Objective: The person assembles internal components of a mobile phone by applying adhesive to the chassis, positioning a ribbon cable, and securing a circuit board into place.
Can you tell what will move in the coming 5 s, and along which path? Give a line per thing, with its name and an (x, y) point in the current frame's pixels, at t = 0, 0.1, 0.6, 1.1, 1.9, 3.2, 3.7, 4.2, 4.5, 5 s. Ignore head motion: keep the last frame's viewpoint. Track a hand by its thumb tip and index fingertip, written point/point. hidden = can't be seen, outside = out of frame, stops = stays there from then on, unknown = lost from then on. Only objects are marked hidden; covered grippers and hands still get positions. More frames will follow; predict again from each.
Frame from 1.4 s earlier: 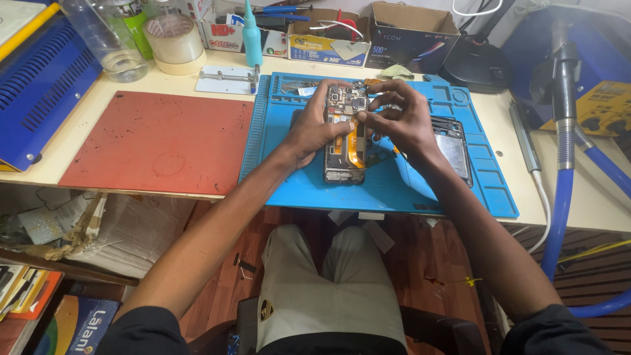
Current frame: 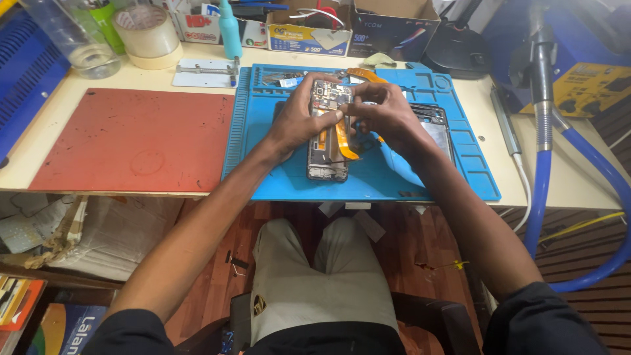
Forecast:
left hand: (340, 118)/(336, 84) (341, 118)/(336, 86) (340, 120)/(338, 84) (340, 122)/(337, 84) (339, 120)/(336, 86) (337, 120)/(334, 87) (335, 117)/(333, 87) (330, 114)/(328, 86) (327, 116)/(326, 85) (332, 118)/(332, 89)
right hand: (346, 109)/(345, 104) (344, 110)/(345, 106) (346, 113)/(341, 106) (343, 113)/(343, 110) (343, 113)/(346, 111) (346, 116)/(340, 87) (346, 114)/(340, 88) (348, 113)/(342, 85) (344, 114)/(339, 87) (343, 114)/(339, 95)

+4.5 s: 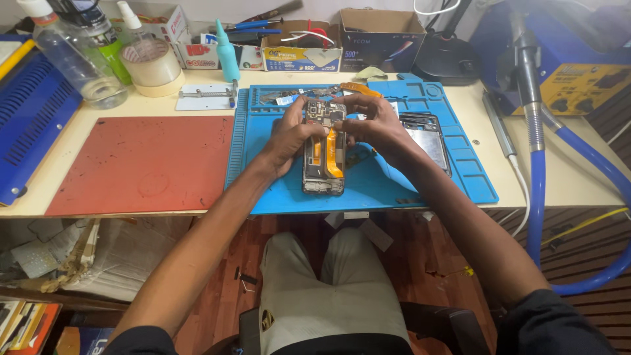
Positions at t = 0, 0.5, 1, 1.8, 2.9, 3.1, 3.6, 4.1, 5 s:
right hand: (339, 128)/(334, 103) (339, 128)/(335, 109) (344, 128)/(336, 106) (343, 131)/(337, 107) (340, 131)/(335, 105) (336, 132)/(330, 106) (336, 129)/(333, 119) (337, 129)/(337, 117) (339, 124)/(336, 100)

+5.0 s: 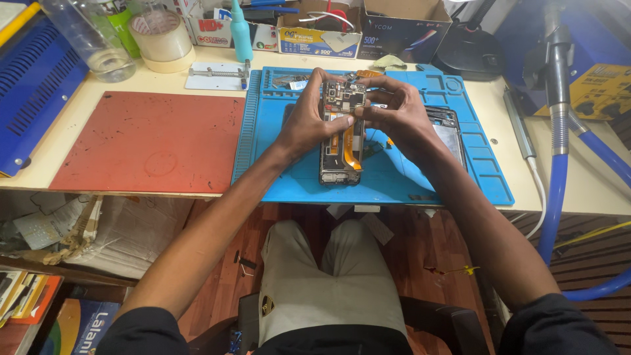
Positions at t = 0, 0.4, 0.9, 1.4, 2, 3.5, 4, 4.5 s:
open phone chassis with circuit board and orange ribbon cable: (342, 132) (343, 132) (341, 133) (343, 133) (342, 133) (338, 118) (340, 119) (347, 118)
left hand: (352, 121)/(342, 85) (352, 119)/(343, 86) (351, 118)/(342, 85) (349, 119)/(342, 85) (348, 119)/(343, 85) (332, 98)/(325, 64) (329, 100)/(321, 76) (341, 103)/(330, 76)
right hand: (358, 112)/(356, 86) (360, 112)/(358, 87) (361, 110)/(357, 86) (361, 111)/(358, 86) (360, 111)/(357, 87) (337, 121)/(345, 93) (344, 120)/(343, 103) (347, 117)/(356, 102)

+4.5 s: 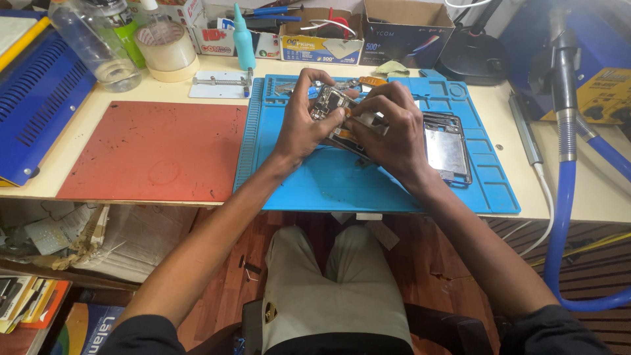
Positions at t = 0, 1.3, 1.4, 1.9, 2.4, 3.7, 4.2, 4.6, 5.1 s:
open phone chassis with circuit board and orange ribbon cable: (349, 126) (350, 124) (350, 124) (351, 125) (348, 127) (352, 136) (350, 131) (345, 146) (344, 148)
left hand: (342, 111)/(331, 85) (339, 113)/(330, 80) (339, 113)/(330, 80) (340, 111)/(330, 84) (339, 108)/(338, 89) (325, 101)/(339, 93) (336, 103)/(324, 82) (345, 119)/(355, 107) (356, 133)/(358, 109)
right hand: (349, 125)/(357, 110) (358, 116)/(352, 102) (358, 116)/(352, 102) (355, 118)/(350, 103) (351, 120)/(347, 107) (363, 122)/(361, 108) (362, 119)/(367, 101) (366, 112)/(362, 95) (363, 116)/(361, 99)

